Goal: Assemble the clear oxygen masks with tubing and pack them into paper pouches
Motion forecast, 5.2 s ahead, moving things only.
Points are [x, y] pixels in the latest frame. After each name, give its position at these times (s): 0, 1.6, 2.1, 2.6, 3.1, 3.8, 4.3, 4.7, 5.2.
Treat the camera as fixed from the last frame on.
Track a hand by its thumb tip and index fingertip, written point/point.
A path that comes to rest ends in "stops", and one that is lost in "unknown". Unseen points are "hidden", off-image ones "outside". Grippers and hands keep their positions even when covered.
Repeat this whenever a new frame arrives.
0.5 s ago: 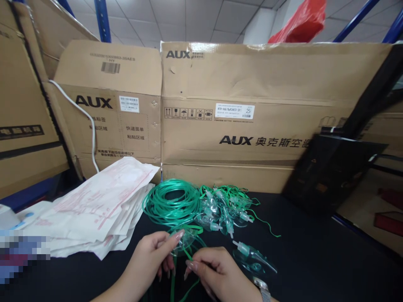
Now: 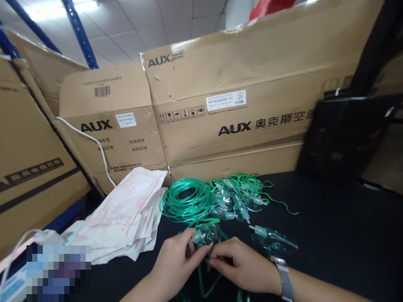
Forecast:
clear oxygen mask with green strap: [207, 237] [208, 239] [190, 211] [199, 220] [197, 219] [208, 230] [209, 227] [210, 228] [211, 235]
left hand: [207, 246]/[200, 246] [208, 246]/[204, 260] [184, 215]/[184, 210] [196, 231]/[193, 219] [193, 226]/[191, 216] [205, 241]/[200, 221] [203, 237]/[200, 220] [202, 237]/[201, 221] [209, 246]/[208, 226]

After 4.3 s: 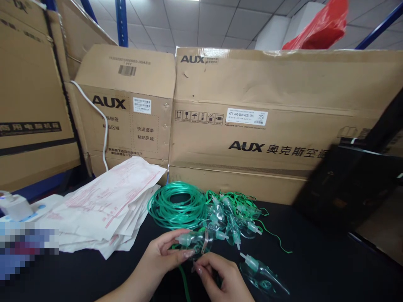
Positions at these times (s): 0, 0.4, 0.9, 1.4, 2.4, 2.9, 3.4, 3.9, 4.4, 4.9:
clear oxygen mask with green strap: [198, 242] [198, 243] [199, 251] [201, 252] [197, 246] [200, 247] [197, 238] [205, 253] [206, 255] [210, 266]
left hand: [190, 252]/[190, 231] [189, 252]/[190, 232] [195, 265]/[198, 241] [193, 265]/[197, 245] [187, 249]/[189, 232] [189, 253]/[190, 234] [181, 239]/[184, 222] [186, 252]/[190, 232] [187, 253]/[191, 234] [190, 259]/[192, 239]

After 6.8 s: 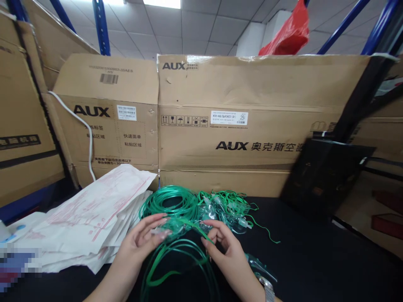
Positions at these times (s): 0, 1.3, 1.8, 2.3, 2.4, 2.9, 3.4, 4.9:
clear oxygen mask with green strap: [173, 229] [183, 256] [178, 259] [176, 264] [176, 264] [175, 257] stops
left hand: [164, 229]/[164, 216] [180, 253]/[181, 241] [173, 233]/[175, 244] [174, 231]/[172, 252] [175, 231]/[171, 254] [170, 230]/[173, 244] [171, 230]/[177, 241] [165, 232]/[170, 231]
right hand: [204, 237]/[203, 224] [193, 258]/[195, 261] [196, 238]/[191, 262] [195, 244]/[193, 269] [193, 252]/[195, 271] [193, 261]/[198, 274] [194, 242]/[195, 261] [192, 260]/[190, 263]

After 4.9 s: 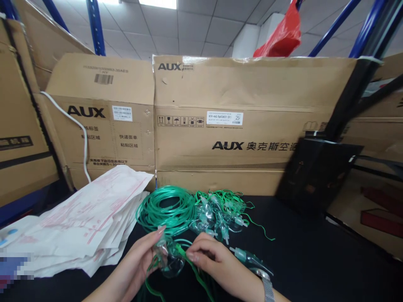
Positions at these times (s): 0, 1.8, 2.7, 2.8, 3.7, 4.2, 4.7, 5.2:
clear oxygen mask with green strap: [170, 256] hidden [155, 258] [159, 261] [150, 233] [151, 234] [153, 237] [162, 258]
length of green oxygen tubing: [184, 242] [193, 243] [203, 248] [204, 251] [202, 242] stops
right hand: [189, 259]/[187, 263] outside/[163, 296] [190, 249]/[185, 233] [192, 243]/[187, 231] [191, 257]/[186, 291] [190, 256]/[187, 290] [188, 251]/[186, 283] [187, 249]/[185, 273]

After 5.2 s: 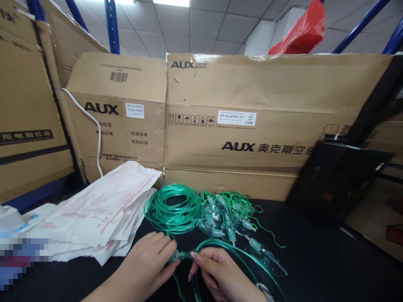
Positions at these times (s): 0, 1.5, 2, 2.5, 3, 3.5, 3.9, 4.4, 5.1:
clear oxygen mask with green strap: [169, 255] [170, 266] [171, 254] [167, 249] [161, 258] [163, 259] [164, 257] [168, 246] [149, 240]
length of green oxygen tubing: [213, 243] [213, 245] [208, 251] [212, 240] [206, 229] [206, 235] [206, 235] [207, 235] [213, 252]
left hand: [175, 256]/[176, 253] [173, 268]/[179, 268] [182, 259]/[181, 252] [184, 253]/[173, 249] [172, 227]/[169, 235] [172, 228]/[172, 230] [174, 229]/[174, 234] [172, 227]/[170, 233] [153, 214]/[153, 216]
right hand: [194, 249]/[192, 273] [188, 261]/[201, 285] [207, 236]/[205, 254] [226, 251]/[216, 245] [216, 232]/[213, 235] [220, 250]/[211, 239] [223, 243]/[219, 233] [214, 246]/[211, 240] [235, 216]/[230, 212]

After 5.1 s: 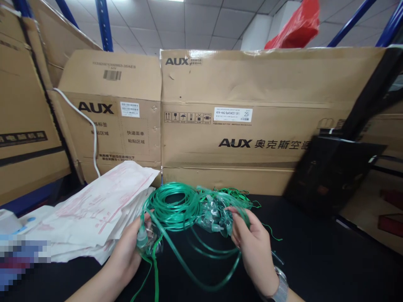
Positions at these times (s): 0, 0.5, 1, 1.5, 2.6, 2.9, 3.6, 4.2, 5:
clear oxygen mask with green strap: [149, 238] [162, 232] [167, 225] [169, 221] [183, 246] [183, 257] [205, 219] [203, 221] [203, 221]
length of green oxygen tubing: [211, 247] [209, 229] [206, 229] [199, 233] [197, 256] [199, 261] [197, 230] stops
left hand: [151, 213]/[151, 215] [171, 232]/[167, 218] [171, 231]/[169, 205] [162, 219]/[166, 198] [185, 250]/[192, 232] [190, 289]/[195, 236] [169, 234]/[173, 213] [124, 208]/[130, 194] [127, 207]/[130, 192]
right hand: [232, 211]/[228, 208] [232, 220]/[231, 221] [222, 217]/[218, 216] [205, 237]/[203, 245] [198, 256]/[199, 261] [196, 246]/[202, 258] [215, 220]/[222, 230] [211, 220]/[220, 234] [211, 221]/[220, 235]

